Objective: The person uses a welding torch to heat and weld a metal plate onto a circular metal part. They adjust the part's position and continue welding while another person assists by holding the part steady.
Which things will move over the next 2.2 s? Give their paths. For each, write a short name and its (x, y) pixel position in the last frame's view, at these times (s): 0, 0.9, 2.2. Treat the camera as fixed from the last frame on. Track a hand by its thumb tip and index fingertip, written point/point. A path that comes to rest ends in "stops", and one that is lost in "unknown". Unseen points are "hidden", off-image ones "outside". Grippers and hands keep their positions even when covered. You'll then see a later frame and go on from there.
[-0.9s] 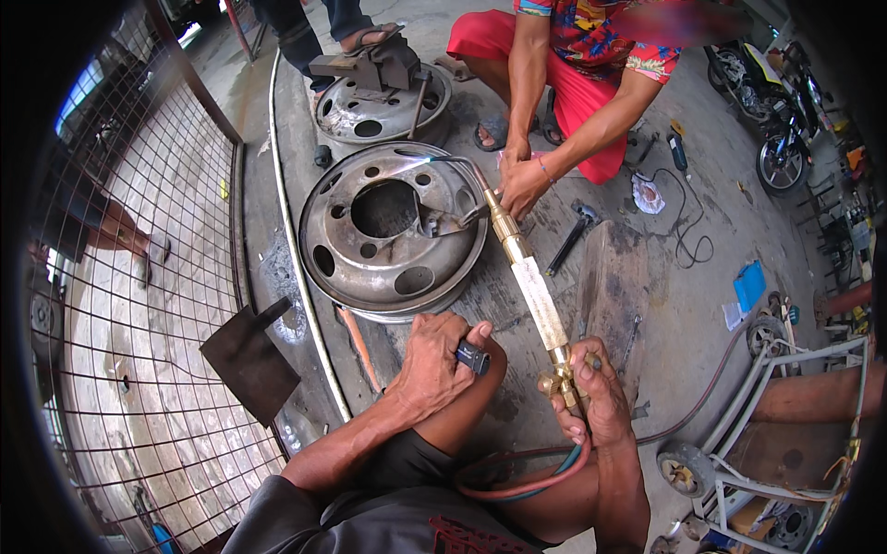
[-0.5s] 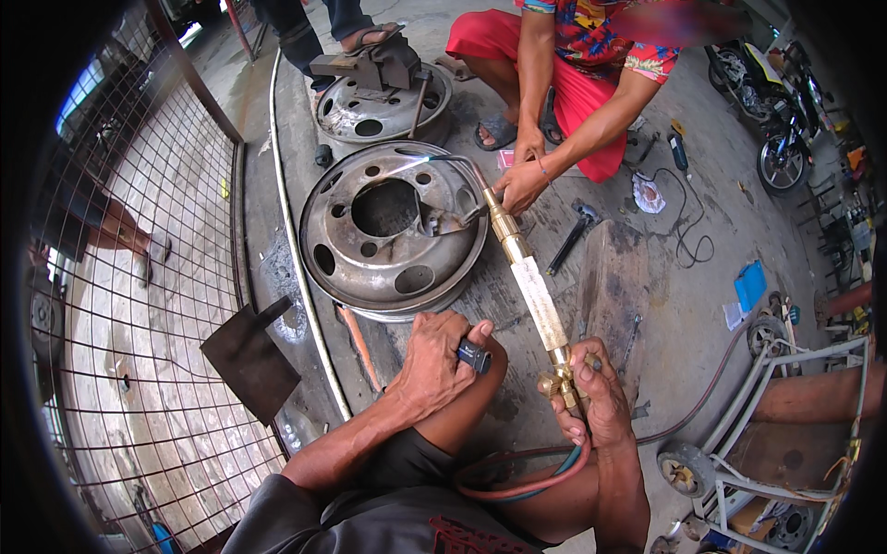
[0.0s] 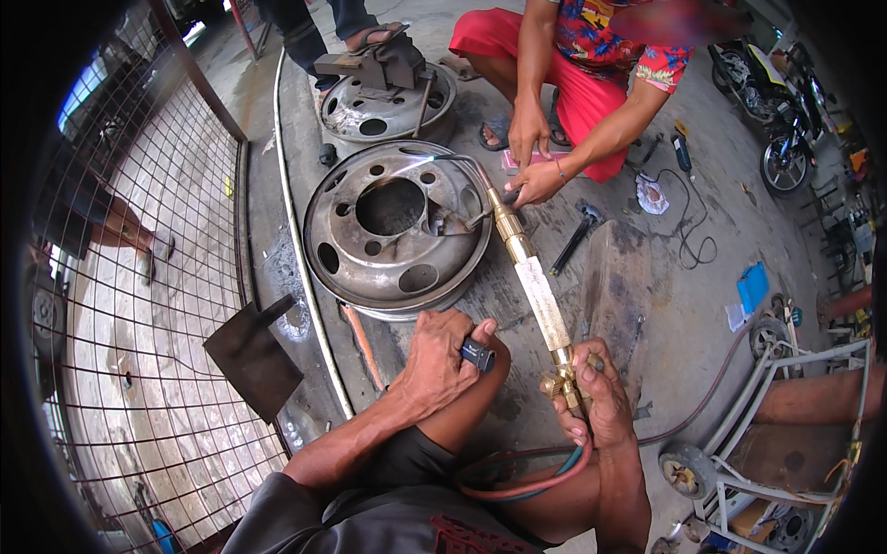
brass welding torch: (538, 294) (531, 289) (526, 279)
small dark lighter: (477, 355) (473, 354) (407, 320)
left hand: (491, 328)/(470, 340) (488, 328)/(466, 341) (408, 328)/(409, 313)
right hand: (584, 364)/(578, 361) (577, 354)/(571, 356) (574, 345)/(566, 346)

